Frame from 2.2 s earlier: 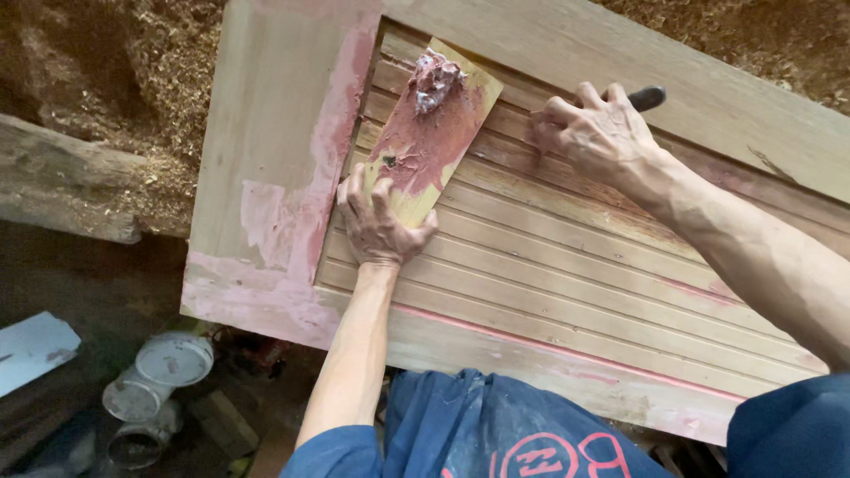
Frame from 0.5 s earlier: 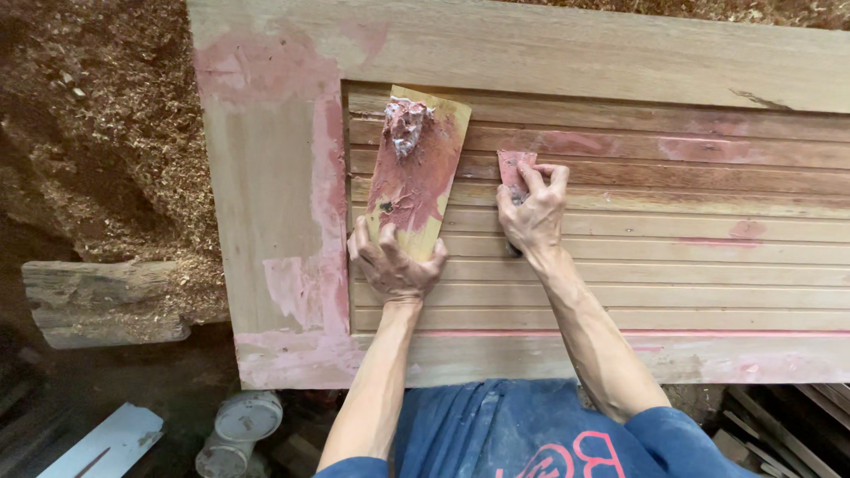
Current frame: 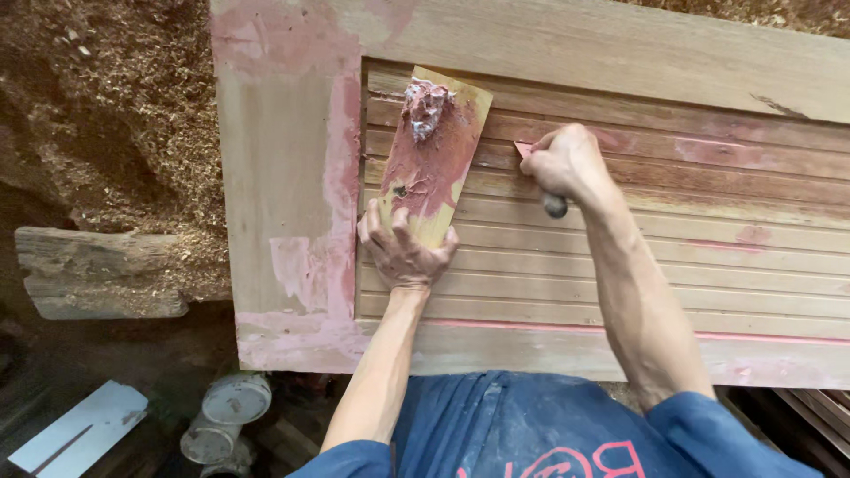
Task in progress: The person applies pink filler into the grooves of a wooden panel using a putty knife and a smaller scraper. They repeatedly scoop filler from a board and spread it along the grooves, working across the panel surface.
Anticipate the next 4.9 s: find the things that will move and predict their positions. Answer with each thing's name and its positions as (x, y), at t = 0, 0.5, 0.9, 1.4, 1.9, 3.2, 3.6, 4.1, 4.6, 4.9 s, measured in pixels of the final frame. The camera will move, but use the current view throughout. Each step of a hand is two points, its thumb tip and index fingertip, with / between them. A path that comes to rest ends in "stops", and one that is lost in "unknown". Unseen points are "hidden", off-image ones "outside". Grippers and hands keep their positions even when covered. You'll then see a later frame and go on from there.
yellow wooden board with pink filler: (430, 159) (409, 166) (335, 186) (327, 190) (334, 198) (384, 240) (387, 241) (390, 238) (400, 244) (402, 244)
putty knife with dark handle: (538, 173) (491, 204) (486, 197) (470, 176) (449, 159) (534, 130) (488, 135) (504, 148) (535, 226) (519, 215)
left hand: (444, 228)/(402, 211) (424, 235)/(375, 222) (364, 253)/(312, 251) (359, 257)/(306, 263) (369, 264)/(305, 258) (413, 294)/(359, 290) (411, 294)/(373, 300) (410, 296)/(367, 299) (414, 299)/(374, 293) (419, 301)/(378, 293)
right hand: (525, 159)/(532, 152) (478, 200)/(491, 172) (476, 175)/(493, 174) (464, 157)/(476, 153) (452, 141)/(455, 154) (533, 128)/(525, 116) (490, 129)/(480, 117) (509, 140)/(503, 116) (530, 227)/(539, 204) (515, 202)/(529, 190)

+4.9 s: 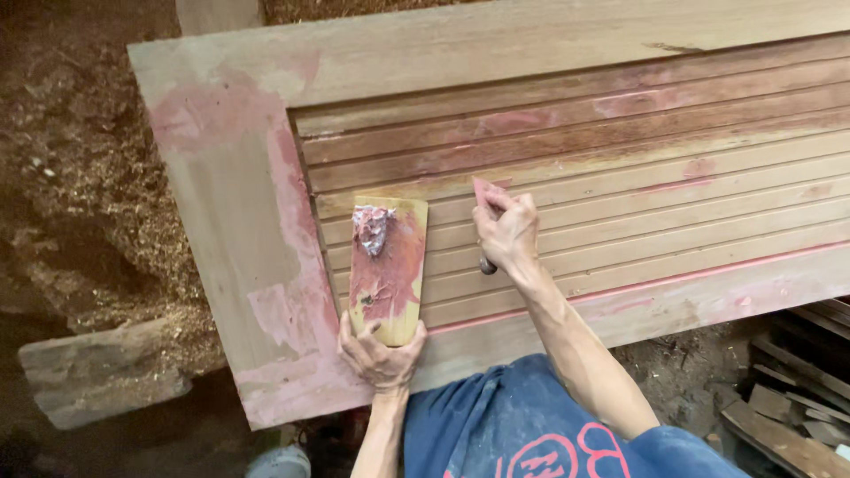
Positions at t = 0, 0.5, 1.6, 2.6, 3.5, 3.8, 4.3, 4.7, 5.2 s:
yellow wooden board with pink filler: (386, 271) (420, 280) (648, 201) (647, 191) (600, 202) stops
putty knife with dark handle: (489, 219) (510, 224) (702, 219) (675, 237) (695, 98) (667, 84) (638, 95) (681, 124) (673, 113)
left hand: (415, 320)/(374, 322) (444, 336)/(402, 335) (631, 254)/(615, 236) (625, 248)/(607, 225) (583, 251)/(561, 226) stops
right hand: (481, 208)/(491, 195) (506, 211)/(494, 199) (698, 223)/(700, 203) (664, 238)/(656, 226) (683, 92)/(682, 79) (668, 80)/(657, 77) (636, 93)/(629, 79) (666, 130)/(671, 106) (662, 117)/(661, 101)

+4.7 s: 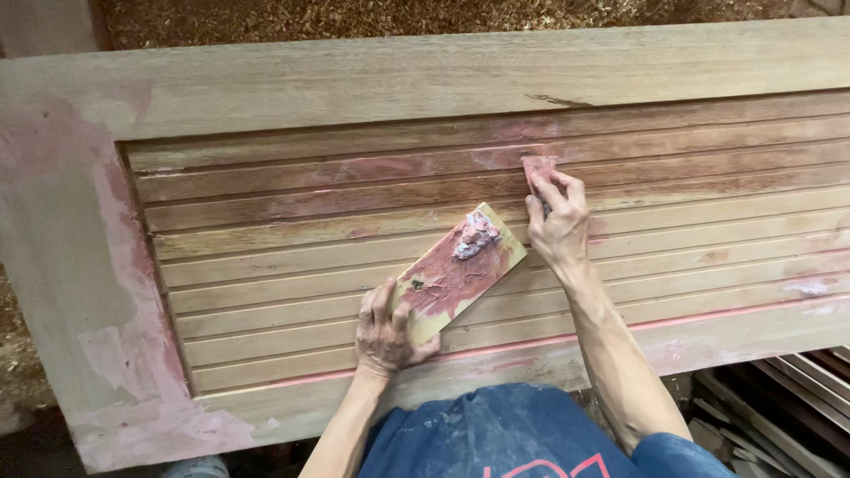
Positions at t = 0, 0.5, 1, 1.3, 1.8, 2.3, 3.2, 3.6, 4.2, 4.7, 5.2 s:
yellow wooden board with pink filler: (457, 274) (456, 275) (456, 279) (453, 244) (452, 245) (450, 247) (446, 248) (439, 245) (441, 221) (440, 205) (448, 201)
putty knife with dark handle: (543, 195) (534, 184) (543, 207) (525, 258) (492, 249) (492, 253) (479, 296) (501, 229) (570, 213) (567, 61) (607, 36)
left hand: (433, 327)/(406, 302) (434, 328)/(408, 303) (435, 325)/(409, 300) (434, 301)/(406, 274) (433, 298)/(407, 273) (431, 300)/(404, 276) (426, 303)/(400, 277) (427, 302)/(400, 276) (442, 278)/(401, 257) (445, 262)/(407, 246) (449, 264)/(413, 248)
right hand: (530, 200)/(534, 176) (524, 187)/(524, 171) (531, 201)/(531, 182) (521, 262)/(517, 238) (480, 257)/(475, 239) (484, 262)/(478, 243) (471, 278)/(460, 266) (499, 237)/(486, 223) (555, 209)/(547, 186) (571, 70)/(536, 82) (628, 48)/(587, 53)

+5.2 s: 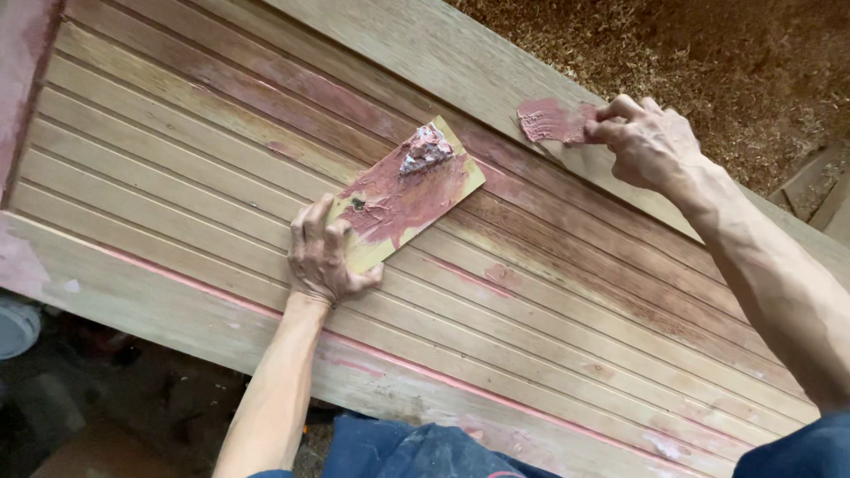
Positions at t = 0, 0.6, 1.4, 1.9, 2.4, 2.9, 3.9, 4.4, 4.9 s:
putty knife with dark handle: (608, 127) (580, 146) (585, 104) (626, 124) (607, 128) (608, 133) (625, 141) (524, 111) (645, 169)
right hand: (619, 147)/(585, 133) (592, 155)/(560, 154) (598, 124)/(563, 113) (631, 139)/(584, 143) (625, 145)/(581, 140) (623, 147)/(575, 149) (634, 153)/(591, 154) (525, 126)/(501, 113) (642, 185)/(626, 173)

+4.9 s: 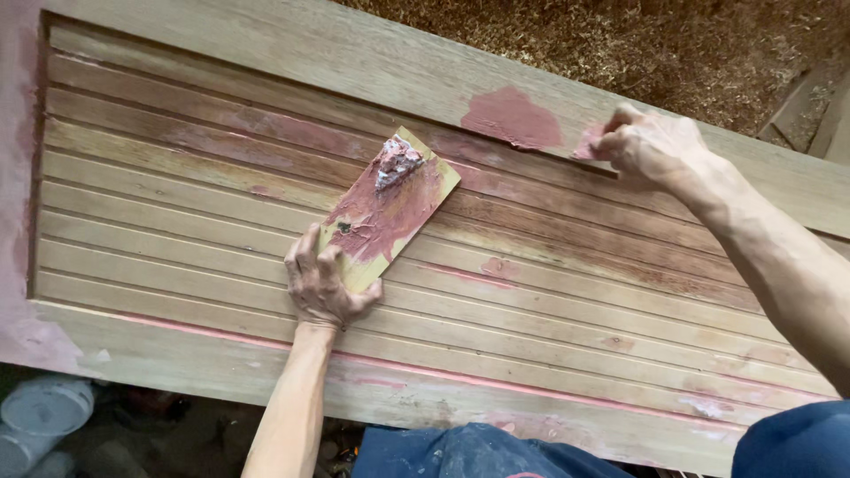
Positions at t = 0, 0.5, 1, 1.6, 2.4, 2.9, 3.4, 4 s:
yellow wooden board with pink filler: (385, 210) (407, 215) (375, 184) (348, 165) (354, 161) (354, 164) stops
putty knife with dark handle: (614, 145) (460, 250) (518, 239) (496, 168) (504, 164) (519, 104) (560, 92) (502, 78)
left hand: (371, 275)/(338, 247) (404, 278)/(362, 259) (367, 261)/(319, 225) (345, 228)/(304, 205) (348, 227)/(306, 196) (362, 227)/(321, 219) (371, 232)/(328, 222) (368, 231)/(327, 220)
right hand: (613, 161)/(597, 153) (449, 262)/(456, 233) (509, 233)/(519, 217) (513, 157)/(515, 149) (528, 152)/(516, 146) (512, 130)/(483, 116) (567, 106)/(527, 120) (492, 93)/(488, 89)

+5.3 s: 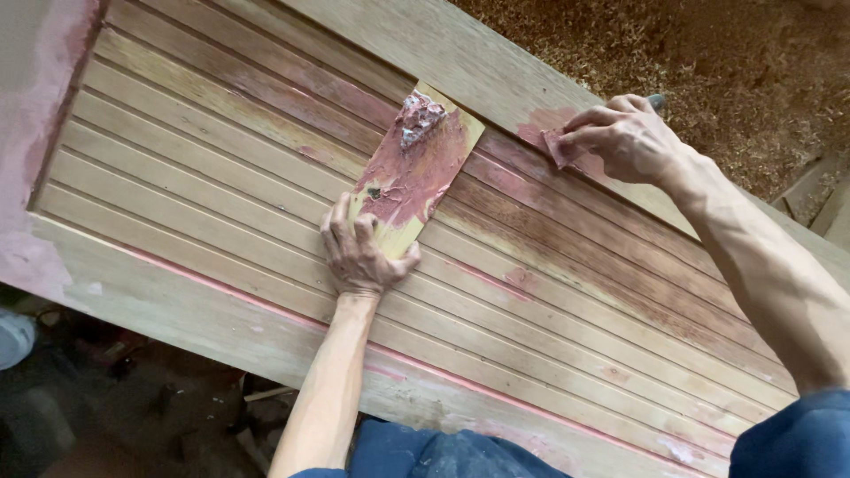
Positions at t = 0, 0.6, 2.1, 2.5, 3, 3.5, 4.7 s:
yellow wooden board with pink filler: (414, 170) (416, 169) (414, 165) (419, 167) (398, 162) (393, 168) (420, 157)
putty knife with dark handle: (595, 131) (588, 129) (561, 111) (663, 173) (548, 194) (525, 167) (645, 149)
right hand: (600, 143)/(561, 147) (583, 147)/(560, 138) (546, 128)/(536, 120) (654, 193)/(640, 175) (563, 187)/(567, 173) (547, 162)/(547, 158) (643, 170)/(606, 152)

